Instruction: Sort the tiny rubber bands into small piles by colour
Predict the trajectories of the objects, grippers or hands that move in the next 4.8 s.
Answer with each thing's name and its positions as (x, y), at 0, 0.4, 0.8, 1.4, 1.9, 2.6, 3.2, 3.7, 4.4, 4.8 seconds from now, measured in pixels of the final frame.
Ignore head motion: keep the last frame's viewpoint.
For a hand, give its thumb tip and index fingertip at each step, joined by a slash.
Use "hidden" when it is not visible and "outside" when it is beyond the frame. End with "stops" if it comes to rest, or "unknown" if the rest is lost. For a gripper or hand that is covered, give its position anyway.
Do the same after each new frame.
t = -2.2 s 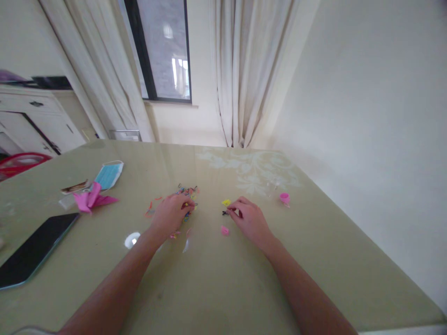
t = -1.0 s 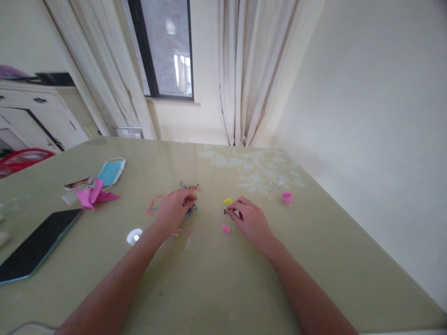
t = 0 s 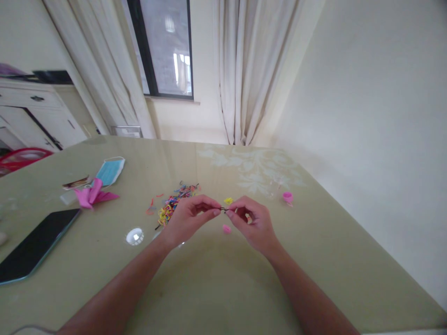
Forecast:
left hand: (221, 213)/(220, 209) (223, 212)/(220, 211) (221, 209)/(219, 210) (198, 209)/(199, 211) (209, 196)/(210, 195) (214, 203)/(215, 205) (196, 209)/(197, 211) (199, 200)/(201, 204) (221, 211)/(218, 211) (216, 207)/(215, 205)
right hand: (228, 211)/(228, 213) (228, 212)/(229, 216) (228, 213)/(230, 216) (233, 211)/(230, 213) (230, 207)/(227, 207) (230, 207)/(227, 210) (235, 196)/(231, 197) (236, 197)/(230, 197) (223, 210)/(218, 211) (231, 208)/(226, 208)

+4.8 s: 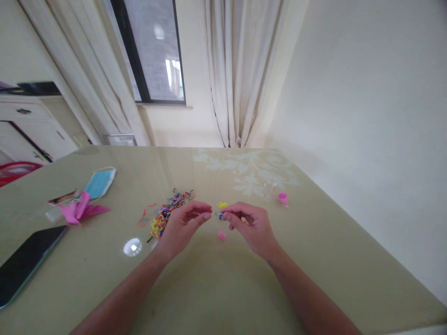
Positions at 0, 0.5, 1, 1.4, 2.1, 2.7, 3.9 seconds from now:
blue rubber band: (219, 215) (239, 195) (244, 202) (245, 203) (245, 203) hidden hidden
black rubber band: hidden hidden hidden hidden (198, 202) (219, 216) (224, 215)
left hand: (211, 214)/(210, 211) (190, 212)/(191, 214) (190, 209)/(193, 211) (188, 211)/(191, 213) (194, 204)/(199, 205) (215, 217)/(218, 217) (190, 208)/(191, 209)
right hand: (225, 214)/(220, 214) (244, 196)/(241, 196) (246, 202)/(243, 204) (248, 202)/(244, 205) (252, 199)/(245, 199) (222, 216)/(221, 219) (227, 212)/(225, 214)

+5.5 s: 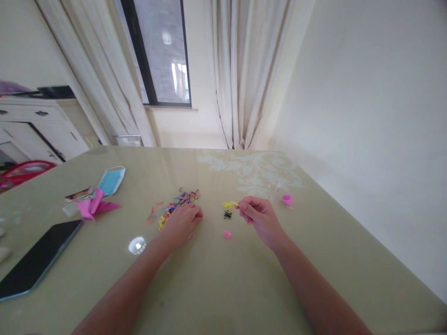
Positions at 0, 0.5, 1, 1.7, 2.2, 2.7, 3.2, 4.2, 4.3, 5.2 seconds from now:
yellow rubber band: hidden hidden (218, 210) (229, 210) (236, 197) (230, 203) hidden hidden hidden hidden
blue rubber band: hidden hidden hidden hidden hidden hidden (219, 213) (239, 211) (244, 199) (247, 204)
left hand: (199, 216)/(201, 219) (206, 204)/(209, 201) (216, 212)/(217, 208) (202, 209)/(201, 213) (197, 210)/(198, 215) (209, 205)/(210, 208) (218, 215)/(219, 214) (195, 210)/(197, 211) (195, 209)/(197, 210) (217, 216)/(215, 215)
right hand: (239, 203)/(236, 209) (232, 202)/(231, 203) (220, 214)/(219, 213) (231, 210)/(228, 220) (241, 198)/(236, 207) (232, 202)/(229, 205) (221, 212)/(219, 212) (242, 210)/(243, 207) (247, 201)/(247, 200) (246, 203)/(244, 204)

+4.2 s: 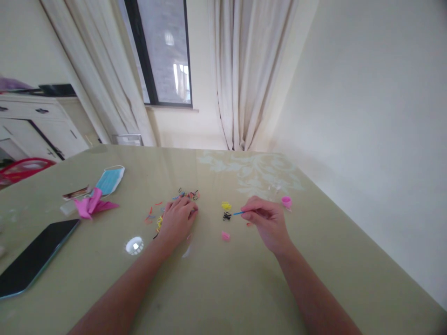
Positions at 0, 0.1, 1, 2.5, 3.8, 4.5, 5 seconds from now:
blue rubber band: (238, 213) (243, 201) (246, 206) hidden hidden hidden hidden
blue rubber band: hidden hidden (217, 221) (225, 228) (246, 204) hidden hidden
left hand: (194, 211)/(195, 212) (193, 210)/(195, 211) (215, 218)/(214, 217) (223, 225)/(219, 229) (198, 201)/(197, 202) (222, 219)/(222, 217) (221, 218)/(222, 216)
right hand: (241, 212)/(242, 209) (246, 202)/(246, 202) (245, 205)/(243, 206) (230, 224)/(230, 235) (245, 201)/(244, 202) (223, 219)/(222, 219) (228, 213)/(228, 216)

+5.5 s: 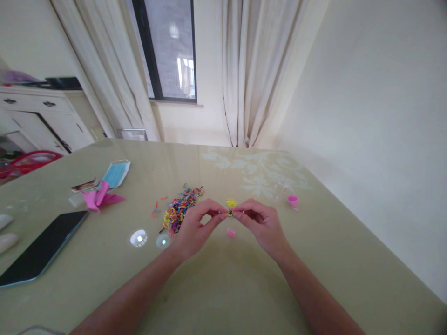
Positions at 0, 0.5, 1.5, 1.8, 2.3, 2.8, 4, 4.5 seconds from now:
yellow rubber band: (230, 214) (230, 213) (235, 202) hidden hidden hidden hidden hidden
yellow rubber band: hidden hidden hidden hidden hidden (226, 210) (227, 210) (233, 199)
left hand: (226, 214)/(227, 215) (226, 214)/(226, 216) (200, 205)/(201, 208) (201, 205)/(200, 208) (202, 200)/(203, 203) (222, 211)/(224, 210) (222, 209)/(222, 211) (202, 207)/(204, 208)
right hand: (234, 212)/(232, 213) (234, 212)/(234, 217) (240, 199)/(236, 202) (238, 200)/(237, 210) (240, 196)/(234, 203) (227, 210)/(223, 211) (234, 211)/(230, 213) (238, 198)/(234, 199)

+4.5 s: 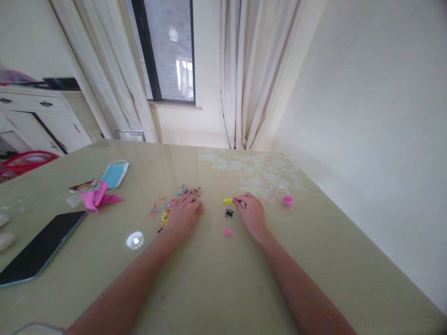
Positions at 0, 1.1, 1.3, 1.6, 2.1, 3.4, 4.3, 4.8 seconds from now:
yellow rubber band: hidden hidden hidden hidden (223, 209) (231, 200) (226, 200) (230, 197)
left hand: (200, 208)/(201, 209) (201, 200)/(205, 201) (202, 200)/(205, 200) (212, 202)/(213, 201) (218, 211)/(221, 208) (210, 209)/(214, 201) (209, 209)/(212, 202) (193, 196)/(195, 193)
right hand: (235, 199)/(231, 200) (240, 209)/(230, 206) (240, 208)/(229, 203) (237, 204)/(229, 201) (225, 209)/(223, 216) (236, 198)/(233, 201) (229, 201)/(223, 201) (232, 200)/(229, 192)

